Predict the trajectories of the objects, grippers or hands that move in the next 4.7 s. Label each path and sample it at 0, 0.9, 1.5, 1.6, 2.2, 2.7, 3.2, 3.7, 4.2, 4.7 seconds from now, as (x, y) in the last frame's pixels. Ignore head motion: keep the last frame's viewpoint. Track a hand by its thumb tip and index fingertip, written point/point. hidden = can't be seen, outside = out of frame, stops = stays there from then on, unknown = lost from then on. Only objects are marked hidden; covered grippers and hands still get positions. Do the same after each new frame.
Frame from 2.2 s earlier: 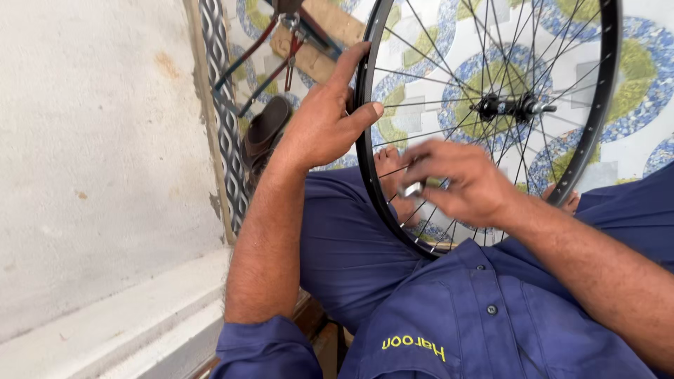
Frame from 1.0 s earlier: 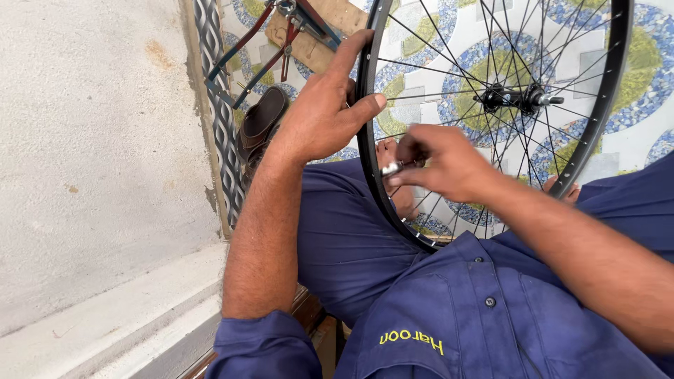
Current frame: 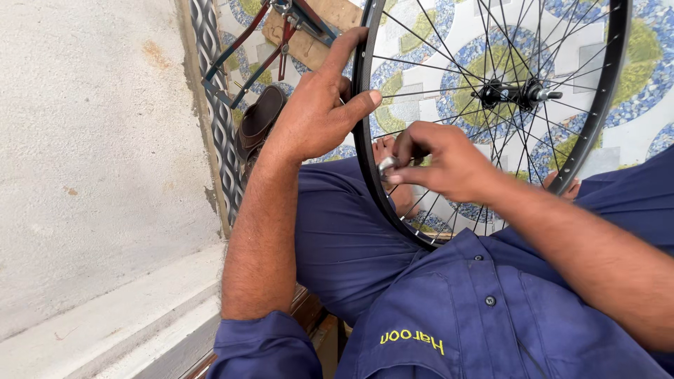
round silver spoke wrench: (389, 166) (384, 166) (387, 177) (391, 191) (383, 170) (392, 167) (386, 168) (393, 167) (388, 168) (393, 168)
left hand: (376, 97)/(359, 29) (376, 95)/(358, 28) (384, 30)/outside (379, 29)/outside (377, 92)/(359, 26) stops
right hand: (391, 179)/(400, 162) (390, 178)/(387, 166) (391, 185)/(386, 173) (399, 200)/(395, 187) (394, 179)/(386, 169) (391, 178)/(392, 149) (393, 192)/(386, 163) (389, 179)/(389, 147) (391, 190)/(384, 164) (390, 183)/(394, 151)

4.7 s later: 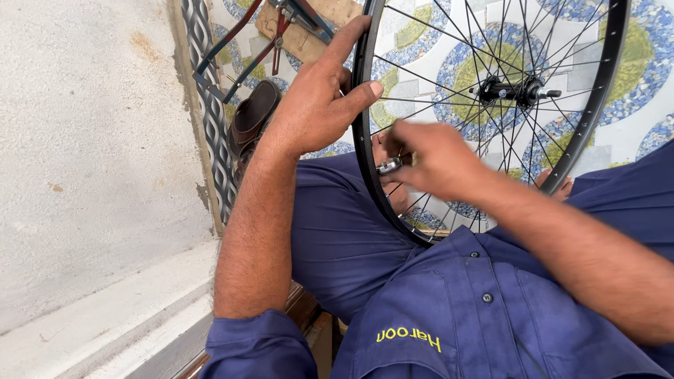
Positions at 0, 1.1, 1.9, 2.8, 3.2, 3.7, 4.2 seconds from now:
black spoked bicycle wheel: (510, 92) (500, 94) (497, 85) (506, 84) stops
round silver spoke wrench: (390, 165) (381, 182) (382, 169) stops
left hand: (376, 90)/(359, 22) (389, 33)/outside (370, 87)/(344, 16) (375, 91)/(353, 19) stops
right hand: (386, 181)/(391, 148) (386, 192)/(382, 177) (394, 178)/(388, 169) (390, 184)/(377, 149) (389, 189)/(378, 160) (387, 185)/(390, 154) (388, 190)/(374, 156)

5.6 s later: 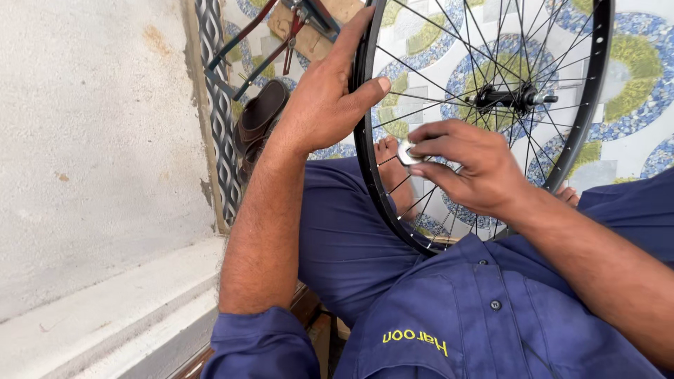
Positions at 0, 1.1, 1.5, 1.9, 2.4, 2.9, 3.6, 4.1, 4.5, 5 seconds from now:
black spoked bicycle wheel: (505, 99) (515, 107) (518, 105) (518, 104) (518, 105) (529, 102) (512, 110) (513, 109) (516, 107) (520, 105)
round silver spoke wrench: (410, 153) (394, 170) (397, 170) (395, 168) (396, 167) (403, 167) (389, 171) (393, 170) stops
left hand: (381, 88)/(365, 15) (397, 95)/(377, 18) (397, 96)/(381, 21) (394, 99)/(378, 22) (399, 95)/(383, 17) (404, 84)/(387, 4) (389, 100)/(372, 24) stops
right hand: (415, 170)/(417, 152) (398, 185)/(403, 165) (392, 176)/(395, 149) (397, 191)/(385, 150) (398, 189)/(411, 163) (401, 188)/(397, 159) (395, 178)/(391, 163) (389, 186)/(382, 157) (389, 182)/(391, 154) (394, 192)/(386, 159)

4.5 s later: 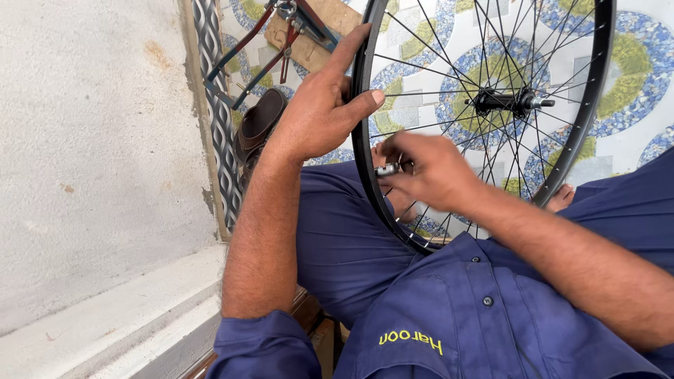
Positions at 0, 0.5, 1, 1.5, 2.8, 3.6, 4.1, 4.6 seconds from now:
round silver spoke wrench: (388, 169) (390, 167) (388, 165) (390, 166) (392, 169) (392, 162) (391, 193) (413, 150)
left hand: (380, 98)/(362, 27) (383, 100)/(365, 28) (382, 97)/(363, 28) (385, 98)/(368, 26) (389, 99)/(370, 24) (386, 97)/(371, 21) (388, 40)/outside (375, 74)/(360, 19)
right hand: (385, 179)/(385, 152) (390, 189)/(381, 157) (397, 179)/(393, 168) (393, 176)/(404, 155) (391, 186)/(397, 162) (389, 173)/(390, 155) (393, 216)/(397, 200) (418, 170)/(418, 152)

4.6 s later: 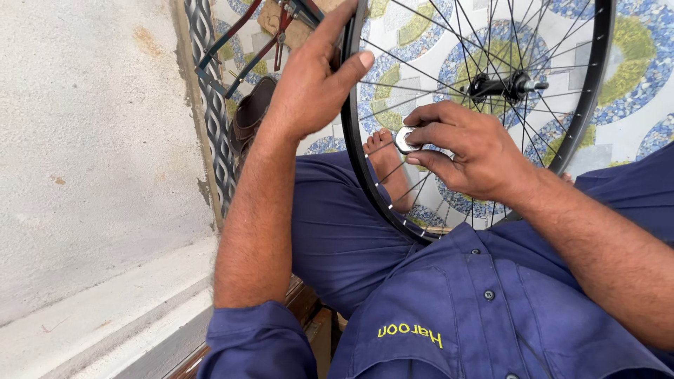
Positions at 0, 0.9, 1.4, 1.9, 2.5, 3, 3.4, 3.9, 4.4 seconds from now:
round silver spoke wrench: (408, 140) (377, 162) (385, 165) (381, 162) (386, 166) stops
left hand: (368, 60)/(351, 2) (374, 71)/(353, 6) (375, 75)/(358, 12) (378, 71)/(359, 4) (378, 77)/(362, 9) (378, 77)/(363, 9) (379, 74)/(363, 4) (381, 77)/(367, 12) (381, 77)/(366, 8)
right hand: (413, 161)/(413, 142) (388, 178)/(384, 167) (381, 168)/(381, 146) (389, 182)/(380, 157) (381, 178)/(379, 153) (379, 171)/(380, 149) (388, 177)/(391, 158) (393, 175)/(375, 157) (391, 177)/(394, 163)

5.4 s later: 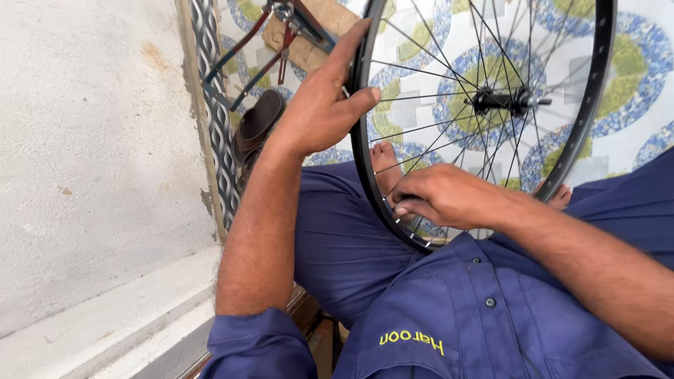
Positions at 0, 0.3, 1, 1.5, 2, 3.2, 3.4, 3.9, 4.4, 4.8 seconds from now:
round silver spoke wrench: (394, 200) (387, 177) (387, 177) (387, 174) (385, 175) (388, 176) (385, 180) (387, 175) (388, 178) (384, 181)
left hand: (375, 95)/(363, 25) (372, 108)/(357, 36) (380, 105)/(360, 31) (375, 106)/(357, 39) (379, 106)/(361, 33) (384, 100)/(366, 24) (384, 103)/(364, 27) (382, 105)/(367, 32) (378, 106)/(361, 37) (380, 102)/(364, 30)
right hand: (400, 211)/(395, 201) (391, 192)/(390, 174) (389, 188)/(393, 163) (389, 195)/(376, 163) (386, 190)/(394, 164) (386, 186)/(390, 170) (389, 202)/(391, 178) (390, 190)/(372, 166) (390, 198)/(393, 176) (388, 182)/(381, 164)

